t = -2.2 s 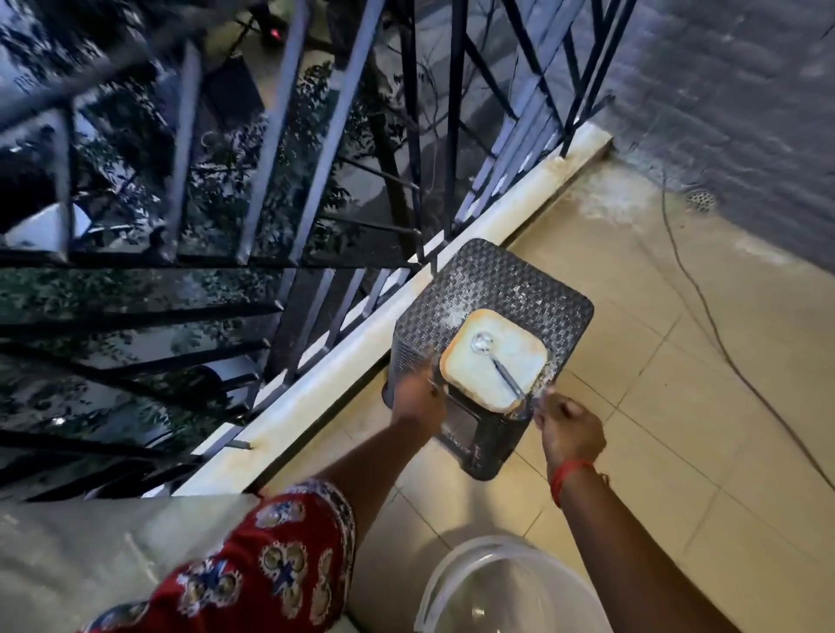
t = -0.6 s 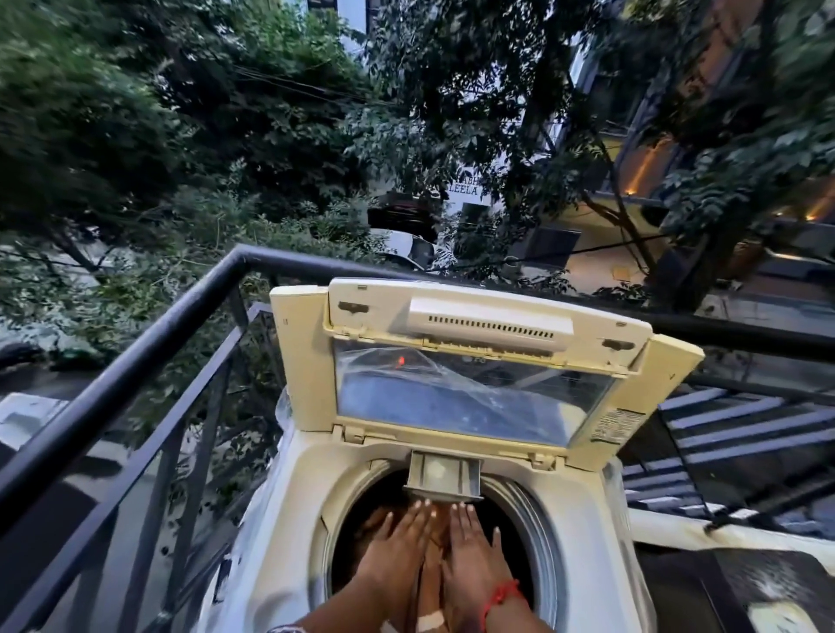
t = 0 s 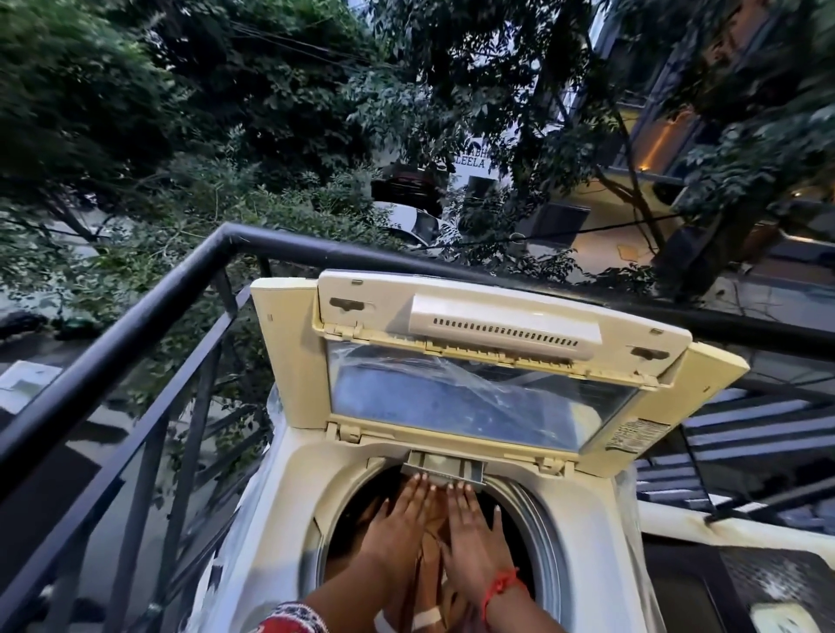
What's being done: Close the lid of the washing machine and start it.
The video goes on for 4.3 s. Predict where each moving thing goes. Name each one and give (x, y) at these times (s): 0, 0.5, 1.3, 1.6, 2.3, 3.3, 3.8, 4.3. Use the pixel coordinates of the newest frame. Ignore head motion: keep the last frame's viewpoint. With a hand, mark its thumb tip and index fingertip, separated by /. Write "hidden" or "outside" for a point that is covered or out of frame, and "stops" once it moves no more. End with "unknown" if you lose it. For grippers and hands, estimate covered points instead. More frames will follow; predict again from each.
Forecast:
washing machine lid with window: (470, 382) (470, 382) (473, 383) (475, 393) (466, 441) (458, 590) (445, 583) (443, 583)
left hand: (419, 534)/(430, 485) (427, 522)/(431, 467) (504, 289)/(481, 248) (488, 325)/(454, 313) (487, 434)/(439, 413) outside outside outside
right hand: (440, 532)/(451, 486) (455, 518)/(463, 469) (553, 315)/(551, 290) (557, 341)/(554, 330) (569, 447)/(564, 423) outside outside outside

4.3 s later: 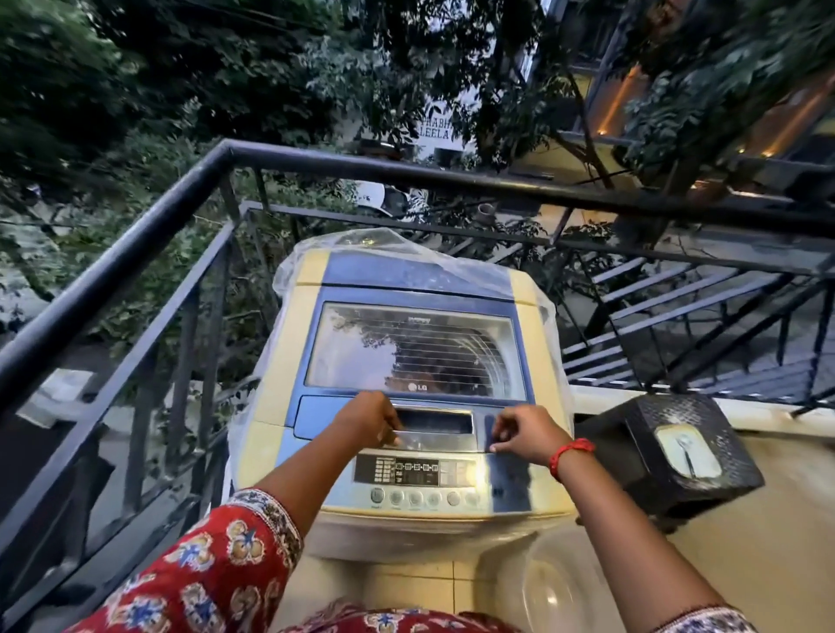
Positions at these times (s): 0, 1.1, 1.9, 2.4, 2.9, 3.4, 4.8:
left hand: (391, 439)/(394, 429) (402, 441)/(395, 426) (400, 443)/(391, 432) (398, 442)/(391, 431) (396, 438)/(390, 427) (397, 398)/(409, 423) (396, 402)/(410, 432)
right hand: (491, 453)/(497, 441) (507, 483)/(516, 450) (491, 475)/(512, 454) (494, 497)/(508, 455) (493, 495)/(511, 458) (459, 416)/(435, 441) (446, 407)/(419, 432)

